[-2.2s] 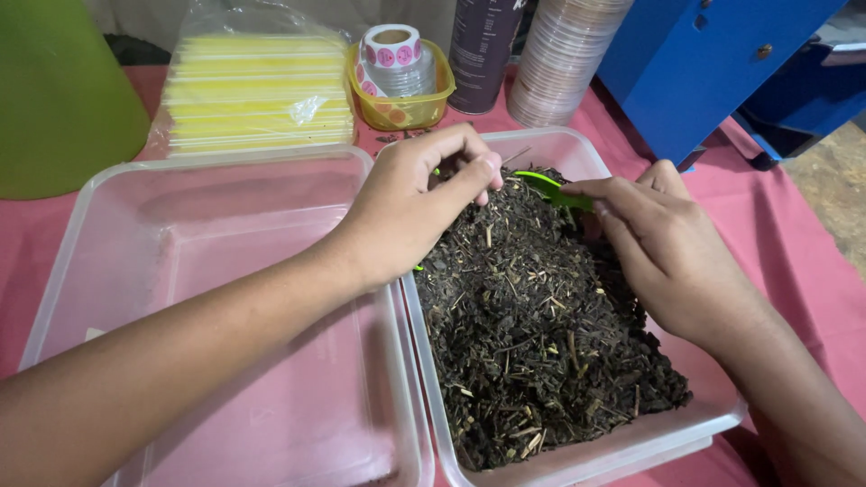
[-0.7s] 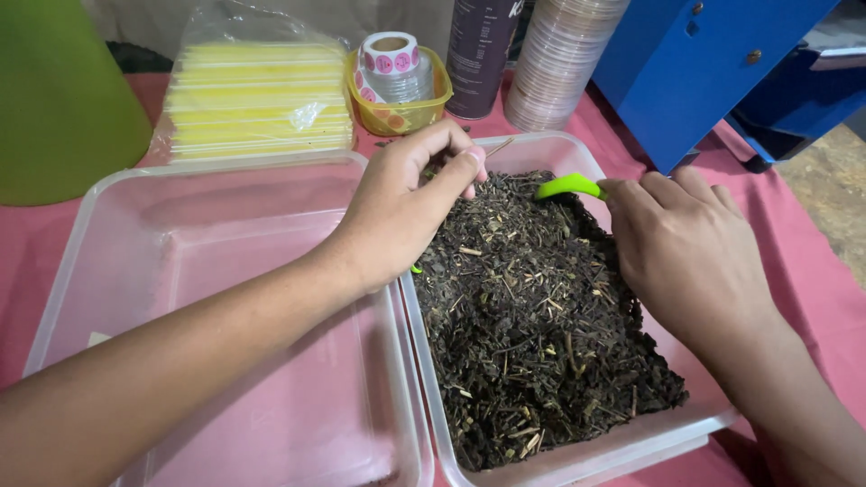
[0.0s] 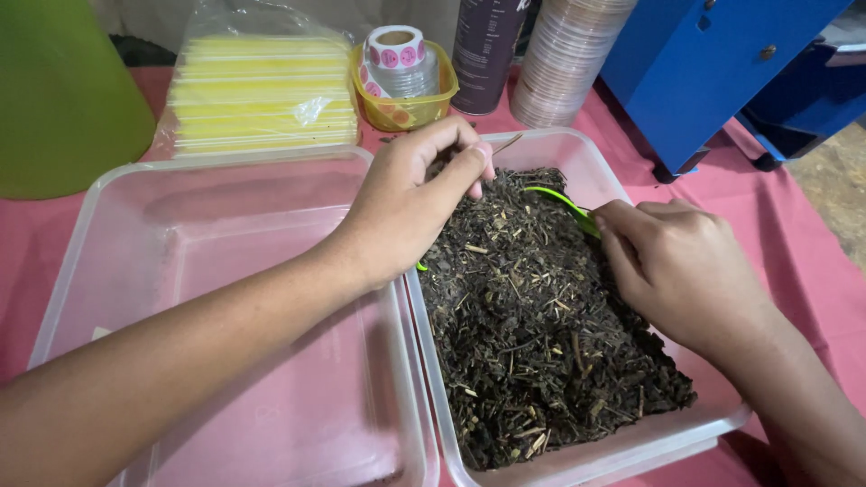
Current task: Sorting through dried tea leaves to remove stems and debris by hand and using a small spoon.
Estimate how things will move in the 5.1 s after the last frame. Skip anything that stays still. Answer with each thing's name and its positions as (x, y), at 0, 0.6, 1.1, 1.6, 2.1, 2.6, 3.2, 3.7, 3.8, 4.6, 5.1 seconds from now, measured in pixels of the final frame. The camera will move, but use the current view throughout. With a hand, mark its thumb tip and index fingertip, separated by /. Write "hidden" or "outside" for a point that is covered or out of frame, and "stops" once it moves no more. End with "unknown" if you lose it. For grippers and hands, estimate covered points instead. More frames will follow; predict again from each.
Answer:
green plastic spoon: (571, 207) (560, 196) (590, 184) (658, 185) (649, 297) (677, 353) (646, 351) (625, 343) (622, 342) (567, 347) (629, 318)
right hand: (605, 229)/(611, 240) (600, 220)/(579, 197) (622, 183)/(619, 183) (745, 184)/(715, 174) (680, 290)/(676, 286) (688, 317)/(702, 343) (657, 334)/(645, 356) (626, 332)/(621, 342) (624, 321)/(612, 337) (622, 258)/(590, 300) (735, 217)/(668, 265)

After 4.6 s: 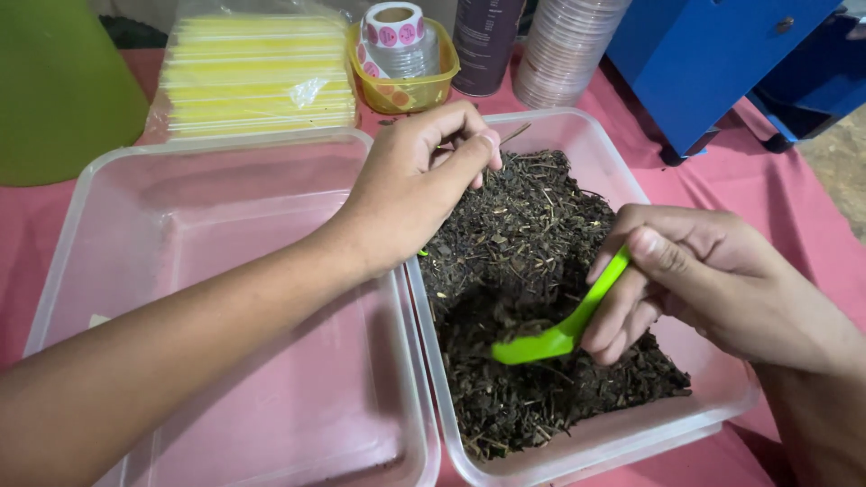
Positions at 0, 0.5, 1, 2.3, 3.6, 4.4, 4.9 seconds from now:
green plastic spoon: (571, 329) (634, 299) (659, 325) (655, 311) (632, 335) stops
thin brown tea stem: (513, 135) (514, 135) (513, 133) (516, 136) (543, 173) (566, 229) (566, 221)
left hand: (496, 139)/(493, 169) (496, 138)/(494, 166) (494, 136)/(494, 166) (498, 138)/(494, 170) (523, 184)/(511, 192) (555, 220)/(531, 227) (554, 216)/(530, 221)
right hand: (629, 237)/(595, 281) (749, 192)/(677, 243) (649, 286)/(676, 330) (674, 268)/(641, 253) (670, 230)/(674, 201) (579, 248)/(576, 239) (587, 238)/(588, 228)

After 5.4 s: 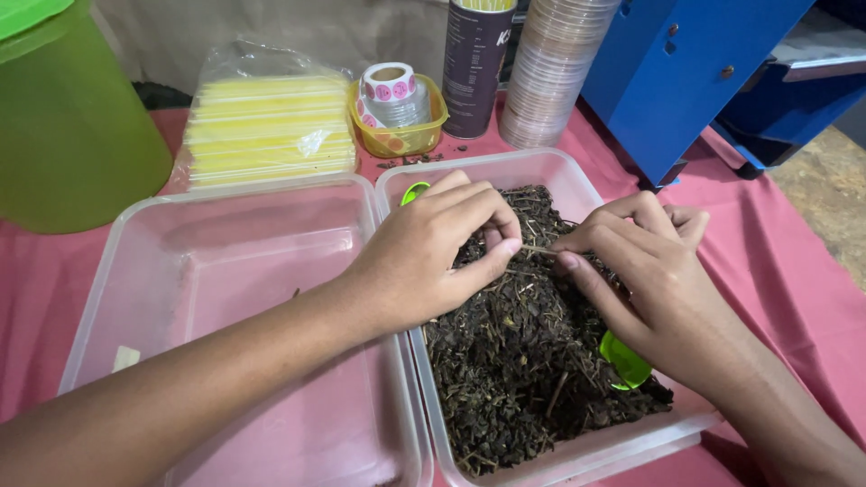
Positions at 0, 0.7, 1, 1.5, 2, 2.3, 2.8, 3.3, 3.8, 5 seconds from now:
thin brown tea stem: (537, 249) (536, 257) (519, 258) (439, 282) (306, 301) (293, 316) hidden hidden hidden (312, 318)
thick tan tea stem: (558, 395) (558, 395) (558, 395) (558, 395) (558, 395) (558, 395) (558, 395) (558, 395) (560, 390) (560, 285)
left hand: (518, 242)/(507, 245) (523, 248)/(507, 253) (507, 261)/(489, 261) (431, 299)/(409, 288) (296, 327)/(270, 313) (276, 343)/(257, 330) (322, 331)/(312, 318) (565, 321)/(551, 281) (539, 298)/(546, 279) (537, 286)/(533, 279)
right hand: (562, 267)/(559, 264) (561, 276)/(537, 257) (539, 272)/(535, 251) (455, 294)/(436, 269) (331, 289)/(325, 287) (306, 305)/(304, 303) (408, 301)/(411, 278) (591, 398)/(567, 376) (571, 391)/(561, 392) (576, 307)/(572, 285)

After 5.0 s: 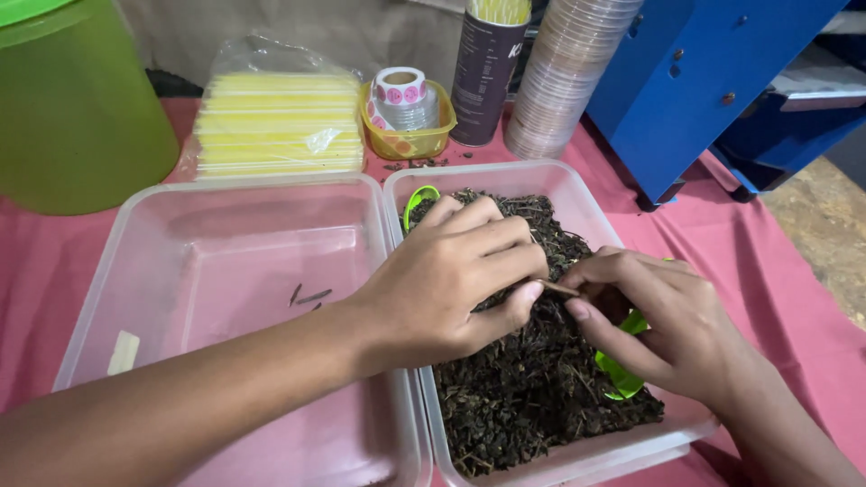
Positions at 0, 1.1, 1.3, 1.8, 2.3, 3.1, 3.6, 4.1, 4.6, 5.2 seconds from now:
green plastic spoon: (625, 354) (625, 354) (625, 354) (625, 354) (625, 354) (647, 274) (584, 255) (602, 267) (607, 263) (555, 206)
thick tan tea stem: (558, 288) (556, 282) (559, 279) (554, 279) (554, 278) (547, 266) (547, 270) (549, 272) (549, 270) (531, 229)
left hand: (538, 285)/(534, 279) (545, 288)/(534, 284) (543, 285)/(530, 279) (535, 281)/(523, 278) (536, 280)/(519, 280) (526, 266)/(512, 269) (530, 267)/(513, 271) (531, 269)/(514, 273) (529, 268)/(514, 273) (507, 231)/(499, 237)
right hand: (573, 309)/(570, 288) (569, 295)/(577, 289) (571, 293)/(578, 287) (564, 294)/(573, 280) (641, 253)/(621, 242) (682, 259)/(675, 243) (632, 282)/(599, 253) (623, 263)/(600, 254) (608, 247)/(594, 223) (608, 240)/(610, 236)

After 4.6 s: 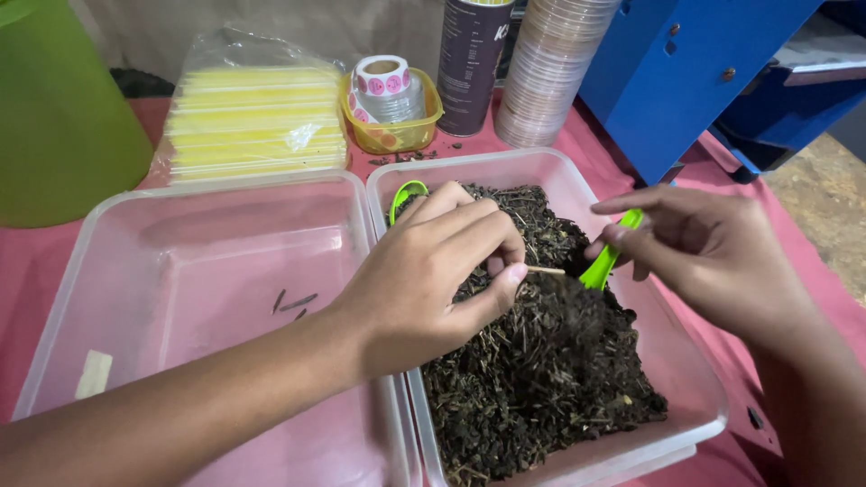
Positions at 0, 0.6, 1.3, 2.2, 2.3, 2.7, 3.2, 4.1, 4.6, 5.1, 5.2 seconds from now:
green plastic spoon: (605, 260) (545, 201) (601, 255) (604, 230) (608, 220) (553, 205) (578, 247) (610, 300) (596, 262) (562, 258) (559, 255)
thick tan tea stem: (543, 269) (522, 224) (516, 234) (515, 232) (516, 228) (509, 215) stops
left hand: (521, 268)/(506, 272) (496, 227)/(488, 234) (495, 243)/(492, 241) (495, 239)/(488, 238) (494, 234)/(486, 237) (485, 219)/(479, 225) stops
right hand: (606, 239)/(590, 213) (605, 231)/(608, 228) (619, 227)/(615, 214) (625, 188)/(614, 186) (641, 177)/(626, 176) (646, 196)/(618, 182) (615, 222)/(591, 209) (591, 252)/(570, 225) (616, 207)/(603, 221) (601, 277)/(583, 256) (609, 286)/(583, 280)

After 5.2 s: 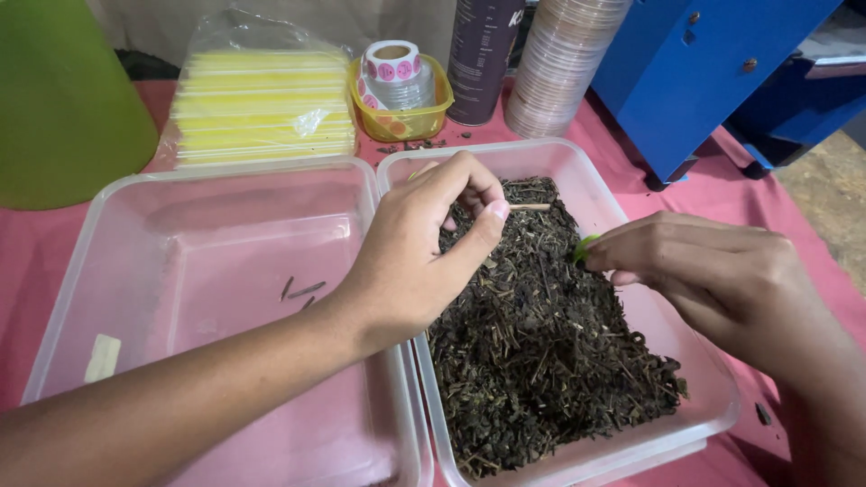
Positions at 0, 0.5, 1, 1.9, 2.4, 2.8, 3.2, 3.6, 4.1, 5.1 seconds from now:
green plastic spoon: (586, 248) (627, 298) (637, 319) (606, 301) (627, 315) (644, 310) (619, 243) (593, 257) (582, 216) (550, 248)
right hand: (626, 281)/(598, 274) (636, 282)/(609, 279) (614, 274)/(613, 294) (627, 296)/(615, 298) (611, 305)/(599, 296) (623, 262)/(626, 269) (643, 214)/(646, 211) (624, 283)/(641, 255) (600, 244)/(608, 237) (581, 289)/(587, 260)

